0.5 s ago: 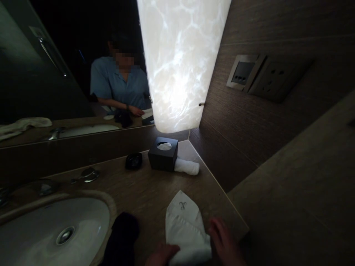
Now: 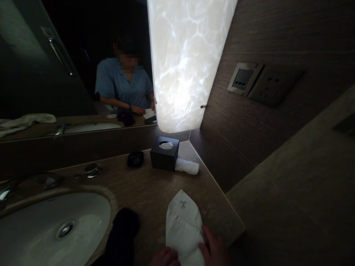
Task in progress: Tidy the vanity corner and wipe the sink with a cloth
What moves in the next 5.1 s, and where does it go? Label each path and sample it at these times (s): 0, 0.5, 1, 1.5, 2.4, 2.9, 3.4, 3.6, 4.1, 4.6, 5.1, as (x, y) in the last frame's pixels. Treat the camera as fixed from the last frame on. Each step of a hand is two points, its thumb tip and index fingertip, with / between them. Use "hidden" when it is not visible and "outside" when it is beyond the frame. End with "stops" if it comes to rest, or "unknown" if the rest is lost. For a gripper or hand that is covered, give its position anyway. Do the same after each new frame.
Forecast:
white hand towel with logo: (185, 231) (185, 229) (184, 222) (180, 213) (196, 196) (193, 183) (188, 164) (188, 164) (186, 165) stops
rolled white hand towel: (187, 167) (187, 167) (187, 167) (187, 167) (190, 169) (192, 166) (190, 157) stops
white tissue: (166, 146) (166, 146) (166, 146) (166, 146) (166, 146) (166, 146) (166, 146) (166, 146) (166, 146) (168, 144) (171, 139)

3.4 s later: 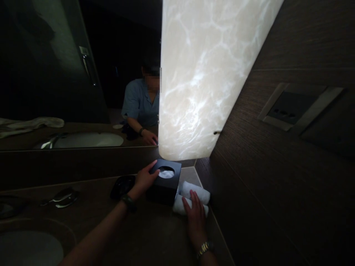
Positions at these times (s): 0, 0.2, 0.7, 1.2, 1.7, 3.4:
white hand towel with logo: (190, 208) (190, 207) (188, 210) (184, 212) stops
white tissue: (166, 174) (166, 174) (166, 174) (169, 174) (172, 169) (171, 171)
left hand: (158, 169)/(156, 161) (159, 170)/(157, 161) (161, 169)/(163, 164) (163, 172)/(167, 168) (167, 168)/(169, 166) (134, 179)/(133, 172)
right hand: (195, 212)/(183, 199) (196, 211)/(183, 197) (191, 205)/(186, 192) (174, 174)/(171, 170) (175, 167)/(173, 166) (190, 185)/(191, 178)

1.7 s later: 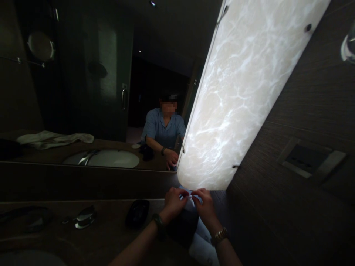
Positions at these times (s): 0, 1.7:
left hand: (185, 197)/(187, 194) (152, 204)/(150, 196)
right hand: (194, 197)/(191, 195) (207, 220)/(206, 211)

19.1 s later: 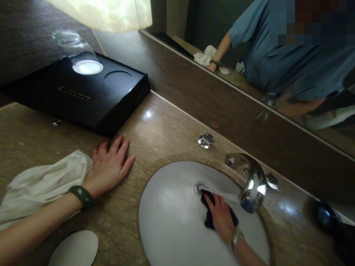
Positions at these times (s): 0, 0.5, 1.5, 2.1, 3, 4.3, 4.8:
dark purple cleaning cloth: (217, 211) (207, 211) (229, 208) (218, 191) (220, 229) (195, 211) (197, 193)
left hand: (133, 155)/(127, 139) (133, 154)/(128, 139) (136, 154)/(129, 138) (137, 154)/(130, 138) (137, 155)/(129, 139) (134, 153)/(127, 138) (185, 184)/(180, 174)
right hand: (210, 208)/(198, 195) (208, 210)/(198, 196) (228, 215)/(217, 199) (217, 200)/(211, 184) (226, 262)/(211, 241) (203, 204)/(200, 196) unknown

